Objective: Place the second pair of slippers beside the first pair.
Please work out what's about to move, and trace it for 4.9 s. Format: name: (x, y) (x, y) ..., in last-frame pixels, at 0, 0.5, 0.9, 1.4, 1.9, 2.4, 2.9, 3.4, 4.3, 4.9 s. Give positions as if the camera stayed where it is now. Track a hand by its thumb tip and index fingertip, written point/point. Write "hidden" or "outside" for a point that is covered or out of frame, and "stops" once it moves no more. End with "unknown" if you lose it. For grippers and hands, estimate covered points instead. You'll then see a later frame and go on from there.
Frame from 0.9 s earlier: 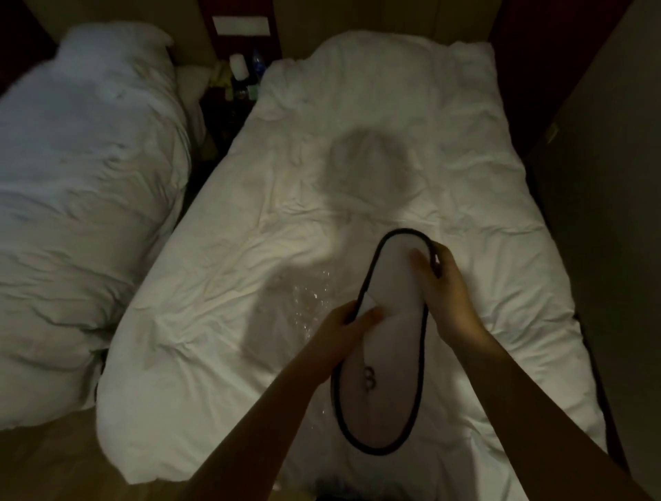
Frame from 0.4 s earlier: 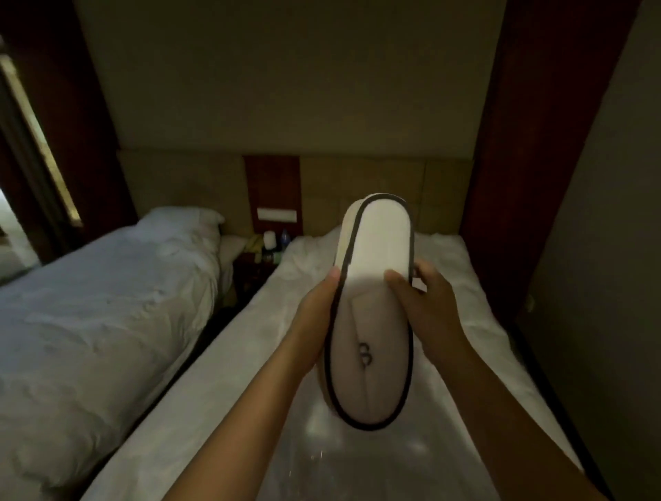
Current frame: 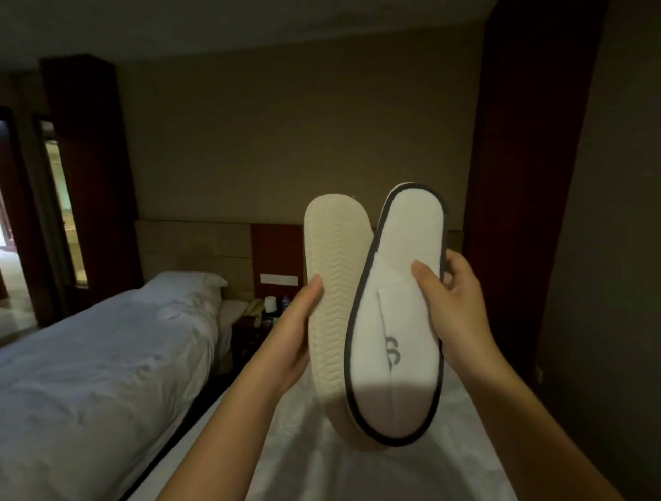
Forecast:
white slipper with dark trim: (399, 313) (406, 328) (436, 320) (405, 338) (299, 397) (55, 441) outside outside outside outside
white slipper with dark trim: (335, 310) (345, 323) (341, 331) (313, 344) (204, 418) (141, 401) (83, 386) (53, 352) outside outside
left hand: (327, 278)/(347, 275) (350, 312)/(368, 300) (332, 286)/(329, 281) (317, 302)/(309, 298) (204, 364)/(192, 351) (9, 385)/(57, 380) outside outside outside outside
right hand: (416, 261)/(426, 246) (420, 272)/(429, 260) (449, 271)/(461, 253) (403, 293)/(411, 273) (299, 344)/(300, 331) (65, 375)/(103, 345) (117, 345)/(94, 355) (85, 318)/(67, 337) outside outside

